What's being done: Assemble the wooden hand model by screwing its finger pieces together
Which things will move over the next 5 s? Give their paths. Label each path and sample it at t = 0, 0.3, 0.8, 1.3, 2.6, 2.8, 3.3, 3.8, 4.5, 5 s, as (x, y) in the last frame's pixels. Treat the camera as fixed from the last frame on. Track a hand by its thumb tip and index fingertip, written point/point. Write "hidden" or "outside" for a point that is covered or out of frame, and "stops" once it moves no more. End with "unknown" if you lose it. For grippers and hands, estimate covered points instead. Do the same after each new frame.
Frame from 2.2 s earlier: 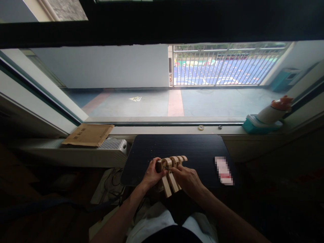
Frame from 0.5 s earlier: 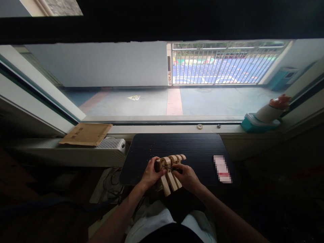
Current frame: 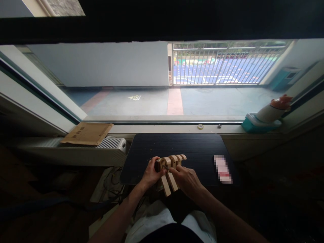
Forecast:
right hand: (176, 174)/(171, 174) (175, 171)/(172, 168) (177, 174)/(172, 174) (175, 172)/(174, 166) (175, 172)/(173, 168) (175, 171)/(174, 168) (175, 172)/(172, 169) (179, 175)/(172, 172) (177, 173)/(174, 166) (176, 172)/(173, 168)

